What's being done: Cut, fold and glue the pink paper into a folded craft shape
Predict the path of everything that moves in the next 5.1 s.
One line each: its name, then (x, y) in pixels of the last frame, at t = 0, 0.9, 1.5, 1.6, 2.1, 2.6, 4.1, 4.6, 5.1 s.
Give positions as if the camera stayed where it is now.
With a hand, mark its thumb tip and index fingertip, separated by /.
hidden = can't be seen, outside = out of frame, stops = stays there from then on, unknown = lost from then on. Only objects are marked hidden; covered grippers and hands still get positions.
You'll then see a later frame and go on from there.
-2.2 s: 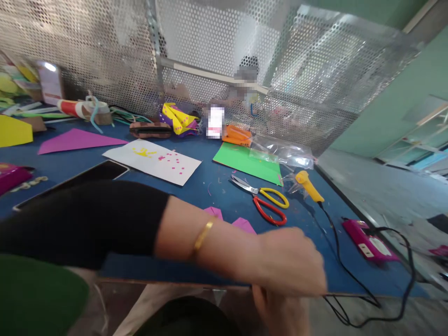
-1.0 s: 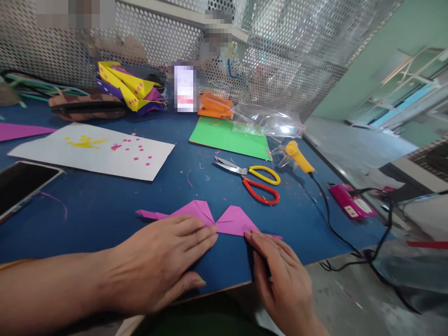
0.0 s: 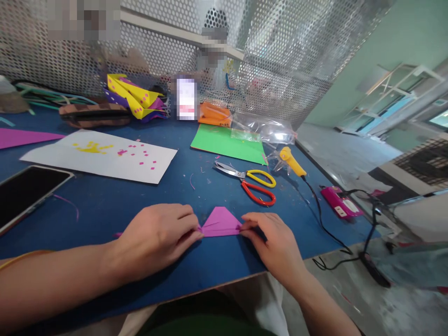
folded pink paper: (204, 227) (179, 224) (179, 218) (180, 216) (181, 216) (182, 216) (179, 223) stops
yellow hot glue gun: (292, 161) (291, 158) (270, 218) (268, 216) (266, 220) (264, 218) (262, 214) (265, 215) (266, 215)
left hand: (201, 229)/(193, 233) (199, 225)/(204, 232) (201, 225)/(210, 233) (202, 224)/(211, 232) (196, 226)/(212, 232) (197, 230)/(210, 232) (210, 276)/(224, 240) unknown
right hand: (246, 225)/(242, 219) (289, 161)/(290, 158) (266, 231)/(267, 228) (265, 229)/(267, 226) (263, 234)/(266, 229) (261, 232)/(264, 227) (258, 226)/(263, 225) (258, 228)/(264, 227) (260, 230)/(266, 227)

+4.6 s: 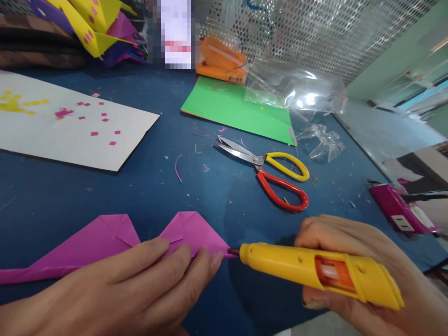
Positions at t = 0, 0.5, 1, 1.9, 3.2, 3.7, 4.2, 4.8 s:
folded pink paper: (143, 250) (143, 250) (142, 247) (129, 258) (134, 254) (134, 255) stops
yellow hot glue gun: (317, 270) (319, 267) (338, 289) (353, 142) (365, 148) stops
right hand: (294, 288)/(297, 266) (298, 287)/(301, 266) (310, 308)/(311, 278) (343, 160)/(346, 140) (262, 298)/(239, 263) (255, 306)/(233, 265) (252, 312)/(234, 269) (256, 307)/(239, 272)

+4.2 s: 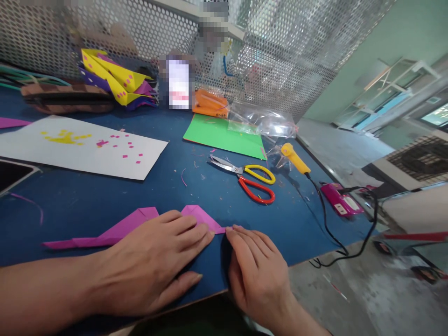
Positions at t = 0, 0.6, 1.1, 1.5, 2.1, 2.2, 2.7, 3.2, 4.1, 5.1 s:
left hand: (202, 271)/(215, 246) (205, 272)/(209, 249) (204, 269)/(205, 249) (202, 273)/(200, 254) (199, 285)/(199, 254) (199, 284)/(200, 254) (199, 280)/(202, 251) (200, 280)/(203, 250) (197, 280)/(205, 252) (198, 281)/(208, 252)
right hand: (237, 257)/(224, 234) (239, 255)/(227, 233) (238, 254)/(227, 233) (239, 253)/(228, 234) (242, 254)/(228, 233) (243, 253)/(228, 233) (234, 253)/(220, 228) (232, 270)/(220, 238) (227, 257)/(218, 231) (230, 265)/(219, 229)

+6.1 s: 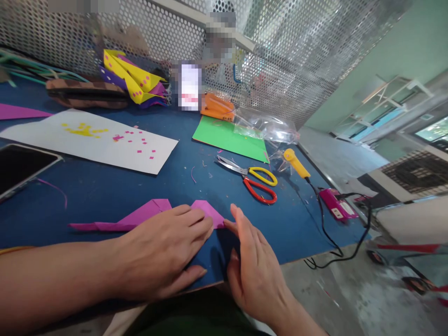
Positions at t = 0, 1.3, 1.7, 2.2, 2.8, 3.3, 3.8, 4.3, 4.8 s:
left hand: (207, 269)/(217, 242) (208, 243)/(217, 230) (204, 207)/(212, 209) (187, 167)/(191, 166) (179, 166)/(183, 172) (174, 163)/(182, 169) (185, 166)/(185, 169) (187, 165)/(181, 173) (183, 157)/(179, 169)
right hand: (237, 257)/(237, 215) (253, 233)/(252, 225) (238, 203)/(238, 187) (206, 164)/(200, 159) (205, 180)/(192, 161) (207, 180)/(194, 162) (210, 179)/(196, 161) (213, 179)/(193, 165) (216, 174)/(199, 162)

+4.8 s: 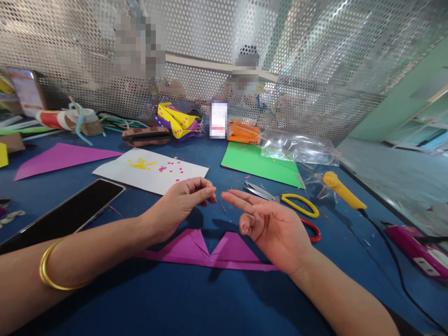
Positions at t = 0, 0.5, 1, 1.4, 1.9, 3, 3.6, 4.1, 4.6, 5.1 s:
left hand: (218, 189)/(214, 200) (221, 198)/(216, 203) (219, 196)/(214, 203) (213, 187)/(209, 195) (220, 199)/(215, 203) (220, 199)/(215, 203) (215, 192)/(210, 199) (220, 196)/(216, 201) (219, 198)/(213, 205) (213, 191)/(209, 198)

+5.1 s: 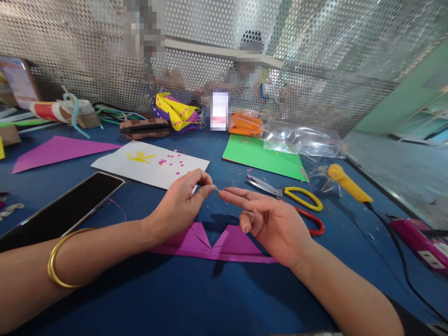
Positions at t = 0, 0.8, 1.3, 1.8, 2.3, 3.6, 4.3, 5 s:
folded pink paper: (211, 247) (211, 247) (211, 247) (215, 249) (215, 249) (224, 191) (209, 225) (204, 231)
left hand: (214, 183)/(210, 191) (221, 187)/(210, 193) (213, 185)/(217, 186) (222, 254)/(215, 234) (216, 254)/(216, 243) (221, 178)/(215, 193) (222, 218)/(216, 221) (223, 218)/(221, 223)
right hand: (248, 203)/(231, 191) (241, 197)/(234, 188) (237, 201)/(236, 192) (244, 192)/(239, 188) (249, 189)/(244, 184) (232, 215)/(235, 212) (233, 227)/(230, 223) (332, 179)/(332, 175)

